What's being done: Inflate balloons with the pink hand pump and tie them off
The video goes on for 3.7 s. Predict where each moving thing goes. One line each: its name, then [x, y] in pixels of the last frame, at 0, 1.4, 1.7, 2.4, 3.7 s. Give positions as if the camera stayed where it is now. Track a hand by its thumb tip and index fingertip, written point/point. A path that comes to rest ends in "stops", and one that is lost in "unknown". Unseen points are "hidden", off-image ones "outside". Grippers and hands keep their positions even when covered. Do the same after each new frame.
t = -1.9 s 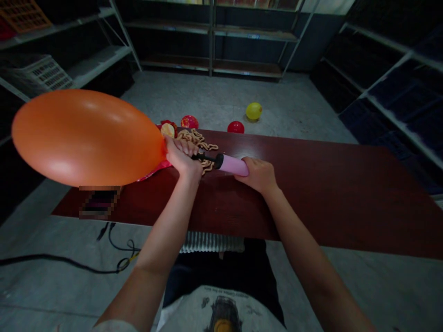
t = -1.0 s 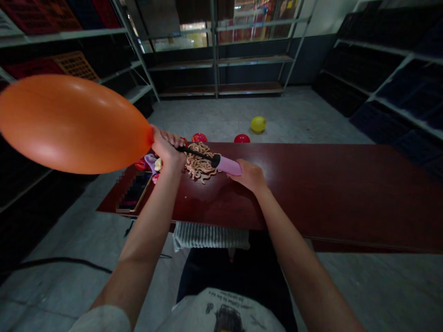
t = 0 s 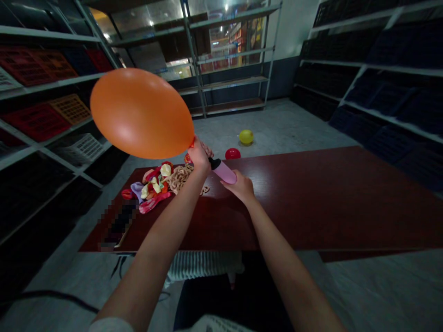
orange balloon: [142, 113] [188, 68] [130, 107] [29, 42] [56, 139]
pink hand pump: [220, 169] [228, 166] [216, 171] [213, 169] [202, 180]
left hand: [194, 130]/[201, 148] [218, 120]/[219, 137] [187, 131]/[192, 147] [146, 77]/[159, 113] [139, 131]/[152, 157]

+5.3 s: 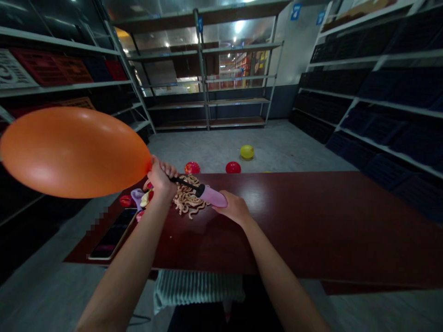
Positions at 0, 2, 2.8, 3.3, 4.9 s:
orange balloon: [75, 152] [63, 145] [201, 92] hidden [106, 153]
pink hand pump: [206, 193] [206, 193] [232, 178] [211, 188] [211, 188]
left hand: [156, 147]/[164, 170] [145, 150]/[153, 169] [225, 138]/[225, 148] unknown
right hand: [214, 207]/[215, 198] [217, 204]/[220, 197] [225, 193]/[230, 189] [218, 202]/[221, 195] [215, 203]/[218, 196]

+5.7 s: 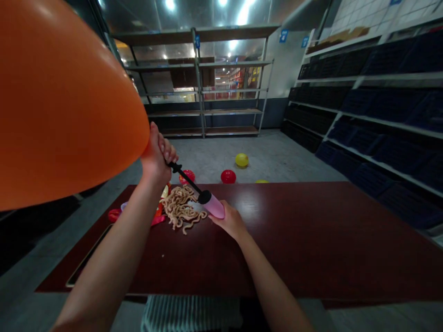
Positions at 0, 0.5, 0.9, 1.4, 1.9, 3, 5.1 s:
orange balloon: [62, 106] [198, 114] [144, 132] [25, 179] [137, 83] [30, 159] [22, 121]
pink hand pump: [207, 199] [229, 190] [212, 195] [198, 208] [218, 190] [199, 208] [203, 203]
left hand: [151, 123]/[160, 147] [222, 146]/[220, 161] [192, 163]/[193, 175] [124, 164]/[141, 185] [181, 122]/[189, 141] [133, 167]/[140, 183] [125, 137]/[141, 163]
right hand: [211, 215]/[215, 207] [222, 203]/[227, 201] [216, 210]/[220, 204] [208, 221]/[210, 212] [217, 209]/[221, 203] [209, 220]/[212, 214] [210, 218]/[212, 207]

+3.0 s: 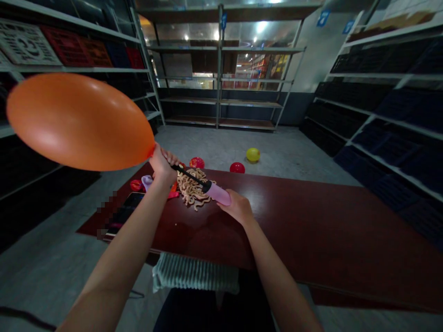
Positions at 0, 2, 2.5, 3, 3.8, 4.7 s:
orange balloon: [80, 122] [83, 83] [197, 77] [175, 83] [124, 97] hidden
pink hand pump: [211, 189] [217, 184] [240, 178] [219, 183] [226, 178] [219, 183]
left hand: [157, 142]/[162, 157] [157, 111]/[169, 136] [232, 134]/[233, 143] unknown
right hand: [218, 202]/[221, 197] [220, 200]/[223, 191] [233, 189]/[238, 187] [223, 197]/[227, 190] [224, 195]/[229, 189] [222, 198]/[226, 190]

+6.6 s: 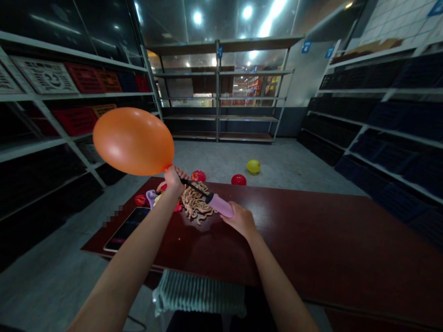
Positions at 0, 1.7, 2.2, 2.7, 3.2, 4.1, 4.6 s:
orange balloon: [134, 141] [137, 175] [95, 162] [197, 136] [188, 131] [170, 120] [156, 166]
pink hand pump: [214, 201] [212, 208] [217, 199] [231, 194] [216, 204] [227, 196] [224, 206]
left hand: [178, 156]/[176, 172] [175, 171]/[179, 171] [161, 151]/[171, 165] [219, 163]/[218, 172] unknown
right hand: [223, 215]/[223, 208] [226, 216]/[227, 212] [228, 212]/[229, 207] [234, 207]/[237, 204] [225, 214]/[227, 209] [229, 208]/[235, 204] [223, 209]/[228, 192]

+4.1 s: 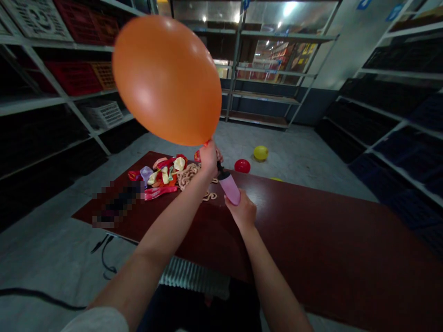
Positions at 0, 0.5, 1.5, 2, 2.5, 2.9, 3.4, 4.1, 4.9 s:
orange balloon: [167, 80] [148, 139] [232, 136] [244, 148] [221, 149] [232, 148] [260, 140] [246, 145] [244, 148]
pink hand pump: [227, 184] [223, 194] [220, 214] stops
tan elastic tie: hidden hidden hidden hidden hidden hidden [213, 180] [212, 176] [236, 173]
left hand: [210, 136]/[211, 149] [205, 158]/[208, 169] [217, 180]/[217, 182] [214, 185]/[215, 188] [220, 185]/[218, 190] [220, 184]/[218, 185] [212, 195]/[211, 191] [213, 178]/[213, 178] [228, 175]/[229, 170]
right hand: [228, 195]/[234, 192] [221, 196]/[229, 179] [216, 189]/[206, 180] [221, 185]/[218, 179] [222, 184]/[217, 186] [221, 184]/[218, 185] [234, 176]/[231, 177] [232, 176]/[229, 176] [228, 178]/[225, 177]

